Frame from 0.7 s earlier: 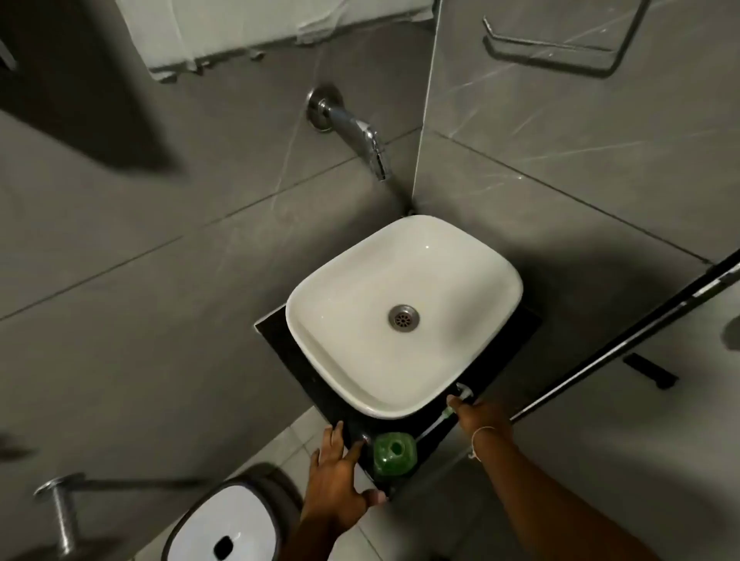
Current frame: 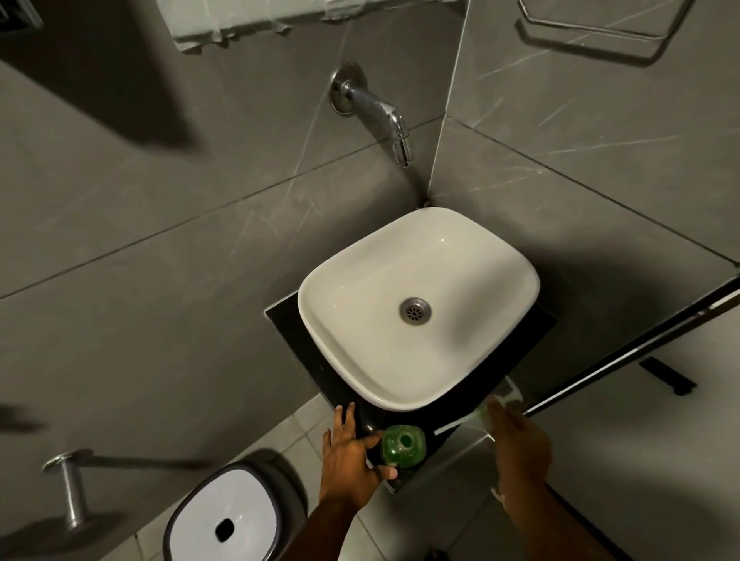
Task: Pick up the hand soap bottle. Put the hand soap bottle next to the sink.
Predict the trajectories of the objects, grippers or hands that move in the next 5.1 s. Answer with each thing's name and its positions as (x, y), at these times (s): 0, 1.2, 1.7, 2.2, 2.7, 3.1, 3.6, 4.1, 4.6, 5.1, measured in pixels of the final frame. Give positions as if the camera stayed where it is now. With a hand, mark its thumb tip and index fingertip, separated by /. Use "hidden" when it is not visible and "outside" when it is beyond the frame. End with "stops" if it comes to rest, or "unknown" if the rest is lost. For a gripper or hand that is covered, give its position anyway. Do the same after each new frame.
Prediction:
white soap pump with tube: (491, 408) (406, 433) (410, 437) (410, 441) (404, 439) (405, 435) (409, 437) (408, 439) stops
left hand: (398, 472)/(388, 430) (402, 471)/(392, 425) (399, 469)/(390, 437) (393, 468)/(386, 447) (394, 468)/(387, 436) stops
right hand: (492, 399)/(489, 421) (392, 450)/(410, 440) (382, 446)/(413, 439) (375, 443)/(410, 437) (385, 456)/(406, 429) (387, 452)/(407, 426) (390, 451)/(405, 427) (380, 448)/(415, 443) (385, 454)/(412, 439) (387, 451)/(408, 446)

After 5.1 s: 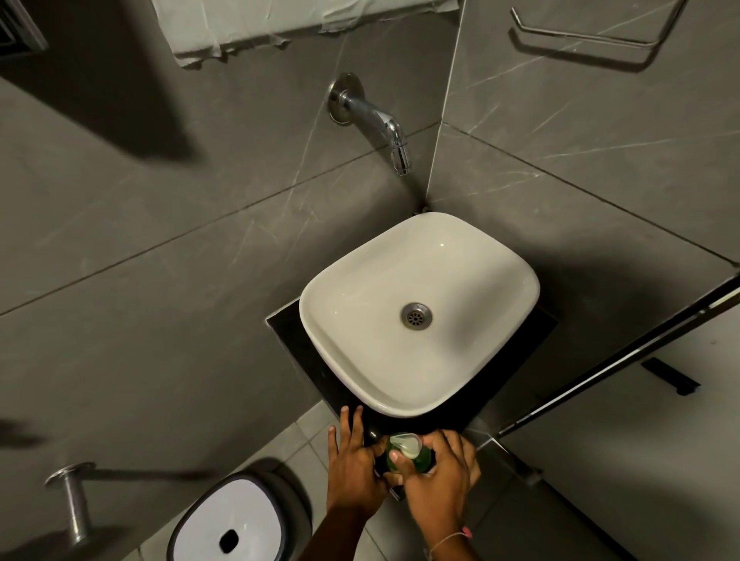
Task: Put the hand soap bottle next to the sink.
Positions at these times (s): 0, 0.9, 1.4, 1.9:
right hand: (392, 458)/(413, 453) (386, 438)/(416, 435) (395, 462)/(412, 422) (407, 468)/(414, 425)

